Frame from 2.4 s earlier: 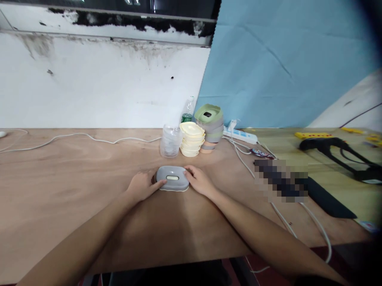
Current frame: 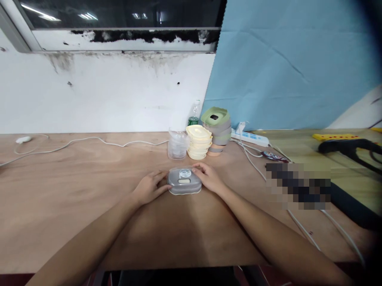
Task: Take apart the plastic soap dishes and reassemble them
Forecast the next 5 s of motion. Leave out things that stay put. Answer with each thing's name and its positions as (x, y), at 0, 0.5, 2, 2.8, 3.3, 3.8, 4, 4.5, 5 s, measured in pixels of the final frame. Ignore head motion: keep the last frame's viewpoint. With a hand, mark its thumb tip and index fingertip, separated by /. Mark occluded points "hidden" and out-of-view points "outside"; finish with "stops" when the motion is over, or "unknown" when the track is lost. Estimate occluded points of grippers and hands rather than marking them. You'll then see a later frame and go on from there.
grey slotted soap dish tray: (184, 181) (182, 181) (171, 177) (128, 156) (118, 153) (115, 151) (114, 152) (114, 154) (112, 155)
cream soap dish base: (184, 183) (182, 183) (171, 180) hidden hidden hidden hidden hidden hidden
clear soap dish lid: (184, 176) (183, 177) (171, 173) (127, 154) (117, 151) (114, 150) (114, 150) (113, 151) (112, 152)
cream soap dish base: (198, 131) (198, 131) (198, 131) (198, 131) (198, 131) (198, 131) (196, 131) (195, 131) (188, 154)
left hand: (170, 186)/(172, 172) (169, 188)/(170, 172) (156, 171)/(156, 159) (135, 163)/(137, 156) (128, 160)/(121, 152) (122, 159)/(116, 152) (119, 160)/(115, 151) (125, 160)/(115, 152) (146, 166)/(138, 149)
right hand: (193, 168)/(191, 168) (191, 171)/(189, 168) (188, 178)/(190, 183) (189, 174)/(188, 176) (213, 143)/(210, 143) (214, 131)/(212, 128) (207, 138)/(204, 134) (204, 137)/(202, 138) (212, 161)/(207, 160)

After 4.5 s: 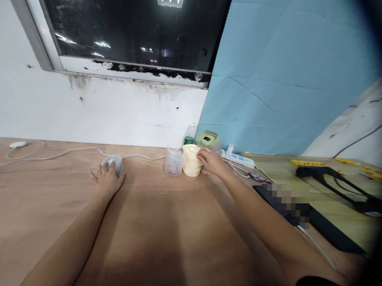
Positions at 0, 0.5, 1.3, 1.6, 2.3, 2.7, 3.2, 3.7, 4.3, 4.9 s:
cream soap dish base: (192, 150) (185, 170) (169, 197) (170, 198) (170, 199) (171, 204) (171, 204) (171, 204) (171, 199) (171, 199)
green slotted soap dish tray: (208, 139) (208, 139) (208, 139) (208, 139) (208, 132) (174, 186) (171, 194) (169, 194) (171, 197) (171, 198)
left hand: (123, 172)/(114, 163) (144, 179)/(139, 162) (159, 195)/(160, 186) (162, 205)/(162, 185) (162, 205)/(163, 186) (155, 193)/(152, 170) (156, 191)/(157, 176) (157, 185)/(162, 181) (159, 189)/(160, 190) (160, 190)/(160, 188)
right hand: (199, 156)/(197, 157) (206, 179)/(201, 178) (180, 192)/(178, 191) (207, 159)/(204, 158) (215, 141)/(213, 139) (198, 192)/(192, 189) (187, 187)/(189, 193) (183, 187)/(188, 197) (183, 190)/(190, 199) (181, 156)/(177, 153)

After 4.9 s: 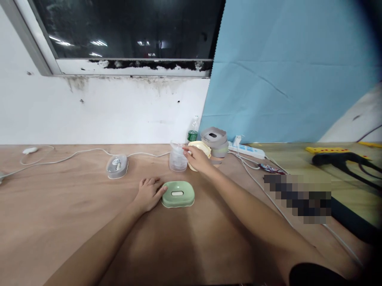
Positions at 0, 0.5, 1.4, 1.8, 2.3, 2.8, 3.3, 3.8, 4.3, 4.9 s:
green slotted soap dish tray: (178, 194) (178, 194) (177, 193) (178, 193) (176, 191) (167, 189) (138, 166) (129, 164) (124, 163) (125, 163)
clear soap dish lid: (178, 149) (179, 143) (178, 187) (178, 189) (176, 187) (166, 185) (137, 163) (128, 161) (123, 160) (124, 160)
left hand: (165, 187)/(166, 185) (164, 185)/(163, 181) (162, 183)/(159, 195) (164, 187)/(159, 197) (161, 182)/(159, 187) (173, 204)/(173, 187) (143, 176)/(139, 165) (131, 170)/(127, 163) (127, 170)/(121, 163) (131, 170)/(122, 163)
right hand: (185, 152)/(181, 149) (188, 147)/(187, 144) (189, 178)/(196, 188) (187, 181)/(196, 190) (188, 182)/(194, 193) (179, 194)/(183, 196) (181, 192)/(183, 194) (212, 151)/(210, 150) (207, 152)/(205, 150) (207, 156)/(209, 155)

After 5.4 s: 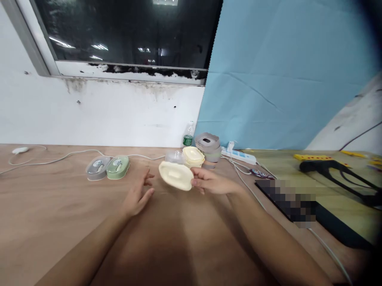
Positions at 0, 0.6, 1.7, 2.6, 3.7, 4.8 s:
cream soap dish base: (177, 176) (172, 199) (172, 200) (172, 204) (172, 204) (170, 198)
grey slotted soap dish tray: (207, 141) (207, 141) (206, 141) (172, 187) (173, 194) (170, 197)
left hand: (151, 187)/(148, 168) (164, 215)/(165, 190) (163, 213)/(163, 188) (155, 192)/(157, 179) (160, 192)/(154, 201) (159, 192)/(151, 199)
right hand: (192, 184)/(191, 183) (184, 196)/(192, 198) (211, 146)/(207, 145) (189, 189)/(185, 186) (182, 184)/(190, 194) (185, 177)/(187, 181)

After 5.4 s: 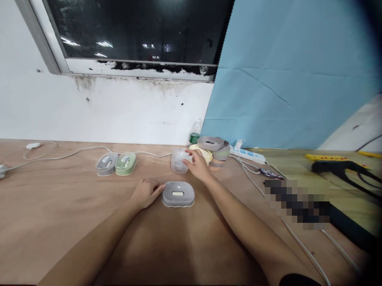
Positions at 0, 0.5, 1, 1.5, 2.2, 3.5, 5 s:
grey slotted soap dish tray: (178, 194) (178, 194) (178, 194) (179, 194) (179, 193) (155, 172) (130, 162)
clear soap dish lid: (180, 156) (176, 172) (180, 190) (180, 190) (180, 190) (154, 169) (130, 159)
grey slotted soap dish tray: (211, 143) (211, 143) (211, 143) (211, 143) (211, 143) (211, 143) (175, 145)
left hand: (165, 186)/(160, 193) (162, 184)/(160, 171) (165, 182)/(170, 180) (169, 187)/(169, 183) (169, 187)/(170, 181) (152, 182)/(159, 172) (131, 166)/(124, 159)
right hand: (185, 160)/(185, 152) (189, 175)/(189, 167) (191, 183)/(198, 190) (188, 184)/(197, 194) (189, 184)/(198, 194) (188, 191)/(191, 194) (184, 158)/(181, 151)

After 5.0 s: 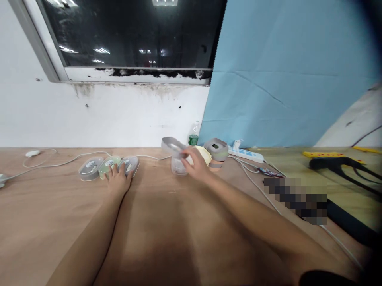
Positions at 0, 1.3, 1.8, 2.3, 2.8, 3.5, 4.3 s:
grey slotted soap dish tray: (174, 147) (153, 170) (154, 171) stops
cream soap dish base: (202, 153) (200, 152) (201, 153) (200, 153) (201, 154) (204, 149) (177, 188)
left hand: (130, 170)/(123, 163) (152, 180)/(148, 171) (153, 183)/(149, 173) (154, 183)/(150, 174) (153, 184)/(150, 174) (152, 180)/(150, 172) (162, 187)/(164, 177)
right hand: (183, 159)/(179, 153) (206, 165)/(205, 161) (204, 166)/(205, 163) (207, 165)/(205, 159) (206, 166)/(205, 163) (208, 166)/(209, 163) (189, 181)/(192, 187)

